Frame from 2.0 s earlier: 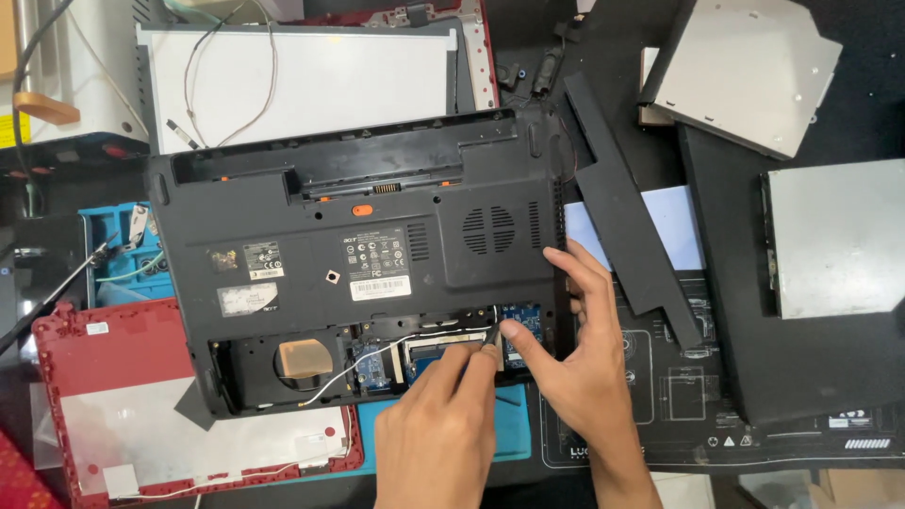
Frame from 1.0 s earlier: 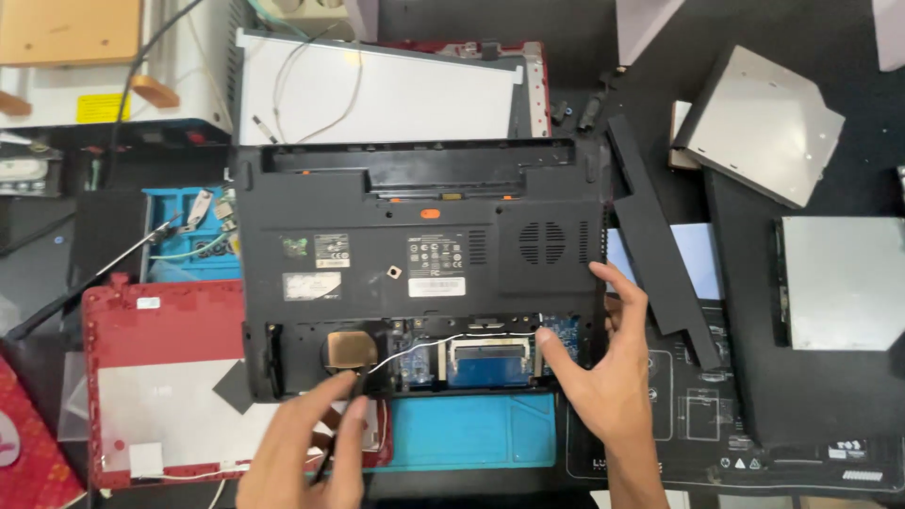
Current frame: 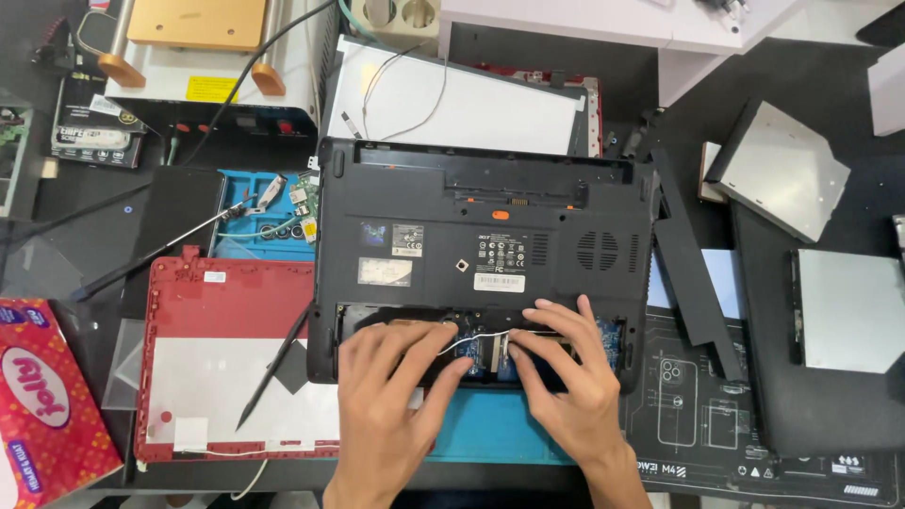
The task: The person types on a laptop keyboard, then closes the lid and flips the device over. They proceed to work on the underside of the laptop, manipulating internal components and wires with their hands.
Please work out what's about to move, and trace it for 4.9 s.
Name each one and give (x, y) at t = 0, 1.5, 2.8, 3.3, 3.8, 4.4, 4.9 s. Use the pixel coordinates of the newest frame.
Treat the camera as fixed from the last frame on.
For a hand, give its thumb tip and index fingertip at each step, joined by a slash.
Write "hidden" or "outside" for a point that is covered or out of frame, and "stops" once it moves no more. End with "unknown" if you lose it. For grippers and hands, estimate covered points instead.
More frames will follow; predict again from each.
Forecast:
thin white antenna wire: (489, 335) (481, 325) (472, 323) (471, 322) (460, 320) stops
left hand: (461, 361)/(444, 327) (467, 335)/(462, 322) (469, 346)/(463, 326) (463, 334)/(461, 324) (464, 318)/(464, 314) (465, 319)/(465, 315) (461, 327)/(461, 322)
right hand: (515, 351)/(515, 331) (522, 364)/(496, 329) (507, 374)/(481, 322) stops

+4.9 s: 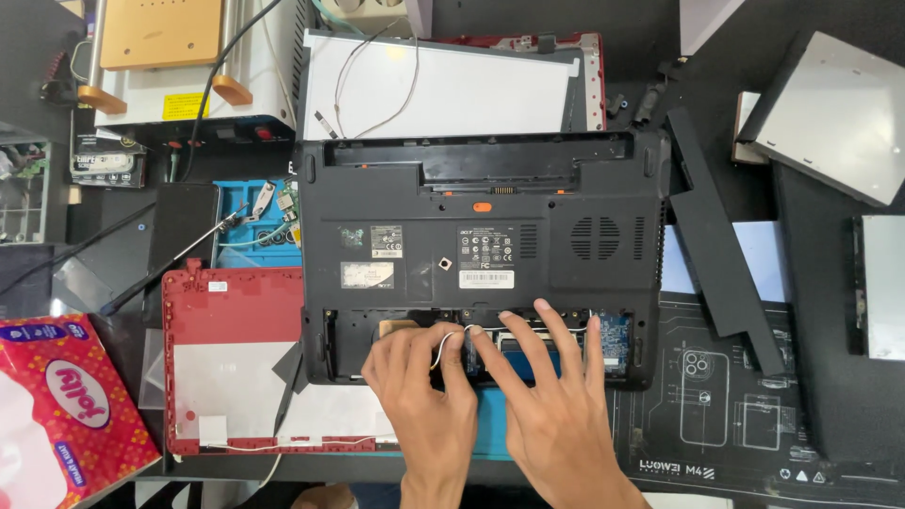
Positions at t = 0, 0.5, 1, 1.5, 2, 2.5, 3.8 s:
left hand: (457, 338)/(456, 333) (459, 343)/(454, 335) (454, 361)/(457, 332) (456, 352)/(454, 338) (450, 357)/(450, 344) (448, 377)/(442, 370) (430, 386)/(421, 373)
right hand: (515, 387)/(480, 333) (515, 386)/(479, 333) (517, 392)/(482, 338) (516, 387)/(482, 335) (528, 399)/(493, 341) (529, 402)/(494, 340) (496, 404)/(468, 364)

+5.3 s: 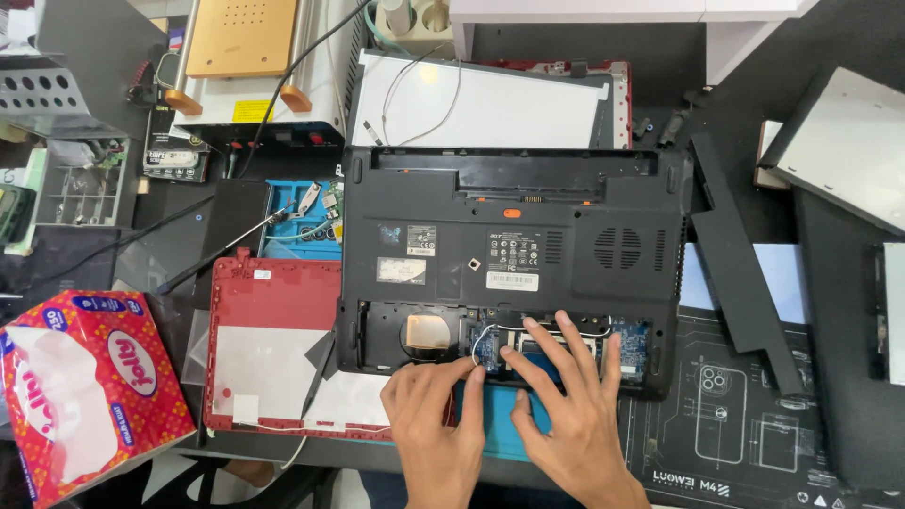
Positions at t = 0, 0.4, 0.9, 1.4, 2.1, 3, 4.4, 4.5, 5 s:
left hand: (479, 374)/(473, 360) (491, 374)/(483, 361) (492, 373)/(478, 358) (487, 369)/(479, 349) (487, 385)/(477, 352) (510, 414)/(478, 362) (481, 403)/(470, 363) stops
right hand: (524, 398)/(508, 353) (521, 400)/(488, 351) (519, 398)/(488, 348) (520, 398)/(490, 350) (519, 399)/(491, 348) (514, 400)/(485, 345) (505, 397)/(481, 352) (508, 400)/(482, 353) (515, 402)/(483, 354)

